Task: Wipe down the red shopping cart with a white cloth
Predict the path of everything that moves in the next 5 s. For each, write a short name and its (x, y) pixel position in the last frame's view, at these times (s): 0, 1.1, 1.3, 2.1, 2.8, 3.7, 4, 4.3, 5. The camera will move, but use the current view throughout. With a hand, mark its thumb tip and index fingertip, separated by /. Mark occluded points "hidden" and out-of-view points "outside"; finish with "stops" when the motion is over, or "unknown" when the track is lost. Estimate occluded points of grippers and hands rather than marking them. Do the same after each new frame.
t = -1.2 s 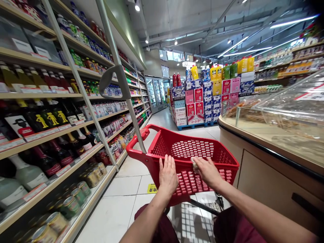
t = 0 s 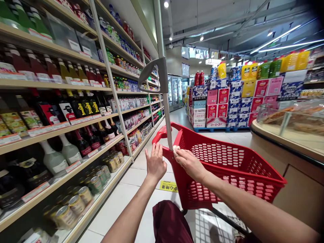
white cloth: (176, 151) (178, 151) (182, 170) (221, 181) (249, 185) (277, 180) (266, 176) (254, 169) (226, 170)
left hand: (163, 161)/(162, 146) (164, 161)/(163, 144) (166, 163)/(165, 147) (206, 184)/(210, 167) (232, 187)/(238, 172) (251, 190)/(257, 174) (243, 187)/(249, 172) (232, 185)/(239, 170) (212, 182)/(217, 167)
right hand: (178, 159)/(173, 157) (177, 161)/(173, 159) (183, 174)/(179, 172) (223, 182)/(215, 178) (253, 187)/(242, 181) (287, 190)/(274, 183) (274, 186)/(264, 180) (260, 182)/(251, 175) (231, 180)/(224, 175)

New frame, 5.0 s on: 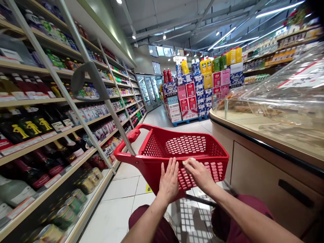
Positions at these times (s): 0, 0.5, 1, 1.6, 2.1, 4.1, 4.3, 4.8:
white cloth: (186, 164) (181, 174) (155, 161) (144, 179) (183, 158) (196, 156) (195, 156) (214, 152)
left hand: (176, 179)/(178, 164) (165, 181)/(166, 165) (152, 181)/(151, 165) (133, 186)/(128, 170) (153, 169)/(152, 155) unknown
right hand: (190, 172)/(185, 169) (179, 175)/(176, 177) (161, 173)/(157, 173) (144, 178)/(139, 181) (182, 160)/(178, 157) (203, 161)/(193, 155) (205, 163)/(194, 157) (215, 161)/(205, 152)

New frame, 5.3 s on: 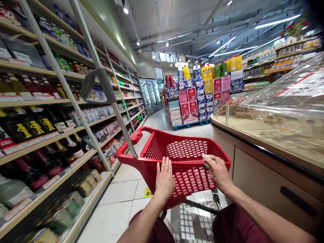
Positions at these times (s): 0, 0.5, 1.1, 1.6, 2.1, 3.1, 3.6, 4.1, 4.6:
white cloth: (206, 160) (169, 161) (157, 164) (144, 180) (148, 166) (196, 166) (223, 175) (215, 162) (205, 171)
left hand: (173, 176)/(170, 161) (161, 175)/(160, 161) (136, 174)/(133, 159) (129, 177)/(127, 160) (135, 175)/(131, 159) (188, 182)/(190, 166) (205, 180)/(207, 166) (199, 178)/(202, 162) (183, 178)/(186, 163)
right hand: (204, 165)/(198, 159) (182, 169)/(171, 160) (163, 170)/(151, 162) (142, 182)/(138, 181) (153, 179)/(148, 177) (204, 177)/(198, 175) (227, 178)/(218, 175) (223, 173)/(215, 168) (205, 173)/(198, 172)

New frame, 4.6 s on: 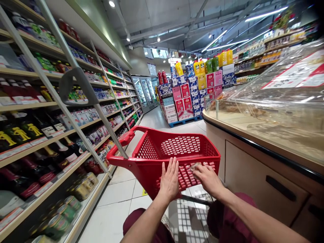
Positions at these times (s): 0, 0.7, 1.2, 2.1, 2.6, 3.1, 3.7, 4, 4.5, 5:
white cloth: (194, 167) (172, 175) (147, 165) (142, 161) (180, 157) (213, 152) (186, 156) (178, 158) (169, 160) (130, 161)
left hand: (174, 176)/(176, 160) (156, 179)/(157, 164) (139, 185)/(138, 168) (130, 181)/(125, 164) (155, 171)/(155, 156) (177, 172)/(178, 157) (179, 173)/(178, 158) (173, 174)/(172, 159) (152, 176)/(152, 160) (126, 176)/(120, 160)
right hand: (194, 169)/(188, 169) (172, 177)/(168, 177) (152, 176)/(149, 175) (149, 165)/(142, 161) (186, 164)/(177, 157) (213, 160)/(204, 151) (199, 163)/(187, 155) (192, 164)/(180, 156) (175, 168)/(165, 159) (137, 168)/(126, 162)

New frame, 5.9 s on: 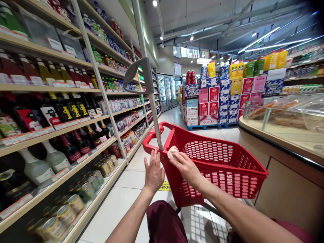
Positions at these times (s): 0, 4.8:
left hand: (161, 170)/(161, 153) outside

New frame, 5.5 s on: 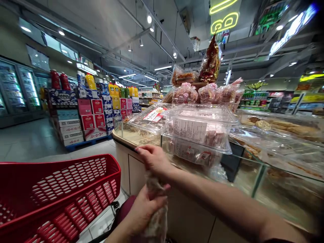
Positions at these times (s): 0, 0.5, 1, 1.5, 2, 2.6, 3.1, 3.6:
white cloth: (156, 206) (20, 221) (95, 189) (100, 186) (116, 177) (107, 183) (83, 200) (98, 188)
left hand: (160, 200)/(157, 179) (19, 215)/(28, 202) (8, 242)/outside (16, 239)/(25, 227) (18, 242)/(35, 222) outside/(37, 223) outside/(39, 222) outside/(37, 224)
right hand: (139, 144)/(138, 147) (43, 223)/(35, 213) (99, 198)/(85, 196) (111, 193)/(103, 184) (110, 194)/(103, 184) (105, 202)/(96, 190) (97, 207)/(85, 198) (101, 203)/(92, 192)

